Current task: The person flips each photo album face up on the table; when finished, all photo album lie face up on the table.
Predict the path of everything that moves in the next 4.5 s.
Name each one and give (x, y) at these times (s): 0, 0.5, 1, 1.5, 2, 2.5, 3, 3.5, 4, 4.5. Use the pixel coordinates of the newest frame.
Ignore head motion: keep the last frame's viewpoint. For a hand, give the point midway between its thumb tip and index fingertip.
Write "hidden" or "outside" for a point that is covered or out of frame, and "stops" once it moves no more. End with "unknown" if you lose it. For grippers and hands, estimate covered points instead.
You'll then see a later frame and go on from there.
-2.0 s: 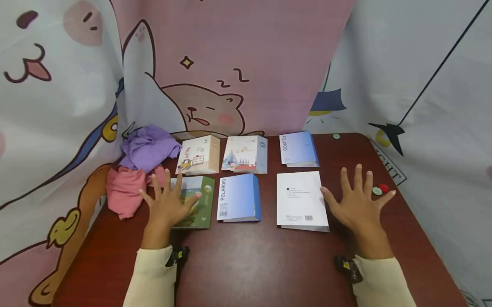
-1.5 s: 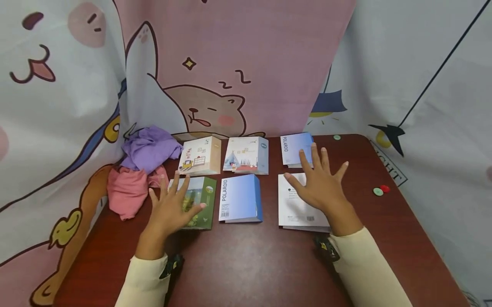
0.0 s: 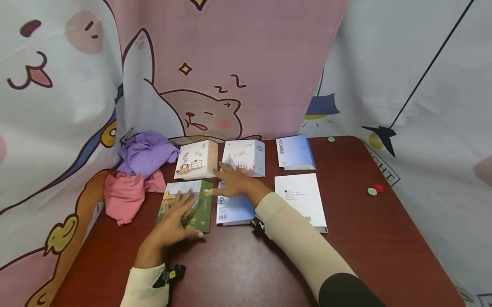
green landscape-cover photo album: (186, 206) (186, 206) (186, 206) (192, 198) (189, 190) (187, 192) (182, 198) (188, 204) stops
left hand: (206, 214) (207, 216) (207, 219) (204, 210) (204, 201) (187, 190) (173, 198) (179, 210) (184, 203) (240, 208)
right hand: (216, 180) (212, 187) (213, 190) (213, 181) (202, 168) (196, 173) (200, 190) (221, 180) (242, 175) (254, 178)

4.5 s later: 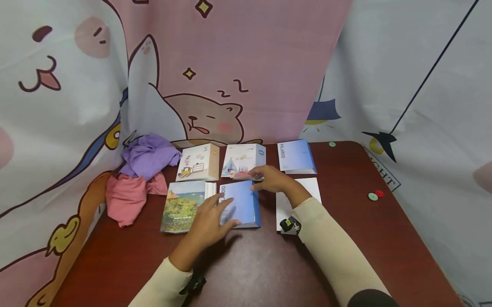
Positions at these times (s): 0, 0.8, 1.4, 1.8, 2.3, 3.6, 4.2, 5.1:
blue Polaroid photo album: (240, 205) (238, 205) (245, 199) (249, 194) (248, 199) (246, 203) stops
left hand: (241, 210) (262, 217) (262, 208) (254, 200) (250, 203) (256, 203) (301, 213) (335, 225)
right hand: (255, 181) (258, 185) (259, 182) (259, 178) (247, 180) (268, 184) (313, 179) (320, 186)

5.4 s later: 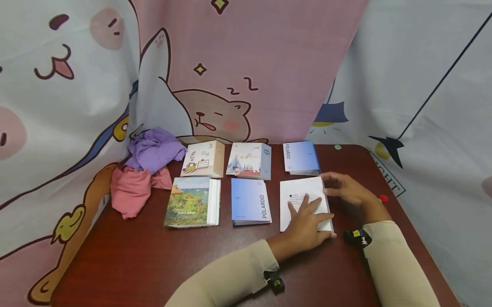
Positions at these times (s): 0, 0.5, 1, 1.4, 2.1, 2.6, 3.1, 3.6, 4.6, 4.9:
white photo album with black text: (306, 205) (318, 194) (316, 194) (315, 200) (312, 205) stops
cream cartoon photo album with peach spine: (203, 159) (203, 159) (203, 159) (203, 159) (203, 159) (203, 159) (203, 159) (203, 159) (208, 153) (210, 150)
left hand: (341, 226) (334, 207) (316, 201) (314, 206) (303, 207) (258, 170) (224, 162) (219, 165) (214, 158) (210, 151)
right hand: (325, 186) (328, 169) (320, 177) (317, 189) (317, 195) (293, 177) (260, 169) (246, 165) (225, 157) (222, 151)

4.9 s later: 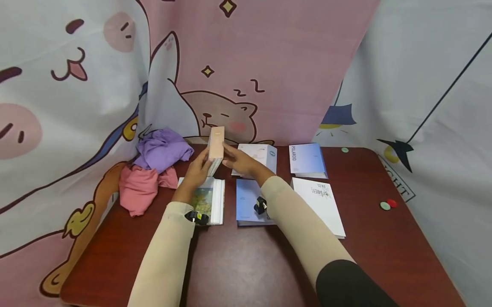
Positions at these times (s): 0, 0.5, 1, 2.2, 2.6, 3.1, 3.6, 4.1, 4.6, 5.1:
cream cartoon photo album with peach spine: (215, 151) (208, 148) (207, 150) (209, 160) stops
illustrated photo album with light blue spine: (255, 161) (255, 161) (255, 161) (255, 161) (255, 162) (255, 162) (257, 161) (260, 152) (258, 147) (253, 148)
left hand: (216, 152) (213, 150) (205, 149) (236, 158) (261, 168) (262, 172) (263, 170) (265, 157) (266, 151) (259, 145)
right hand: (227, 152) (220, 152) (222, 160) (270, 154) (276, 158) (276, 162) (276, 160) (274, 148) (272, 140) (262, 145)

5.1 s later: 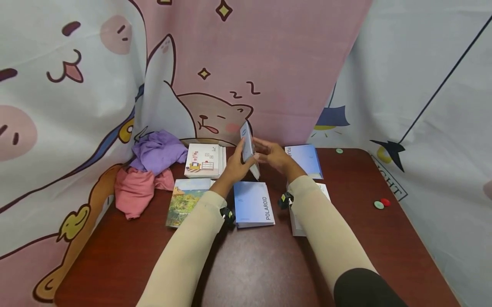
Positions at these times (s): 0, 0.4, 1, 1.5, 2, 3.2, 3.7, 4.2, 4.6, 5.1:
illustrated photo album with light blue spine: (249, 149) (247, 154) (249, 158) (249, 162) stops
blue Polaroid photo album: (304, 161) (304, 161) (304, 161) (304, 161) (304, 161) (303, 161) (303, 161) (304, 157) (302, 153) (299, 149)
left hand: (255, 146) (247, 150) (244, 159) (243, 163) (255, 154) (306, 169) (307, 169) (313, 165) (312, 157) (306, 150)
right hand: (258, 147) (258, 158) (264, 164) (263, 165) (277, 155) (317, 160) (320, 159) (321, 148) (317, 143) (310, 142)

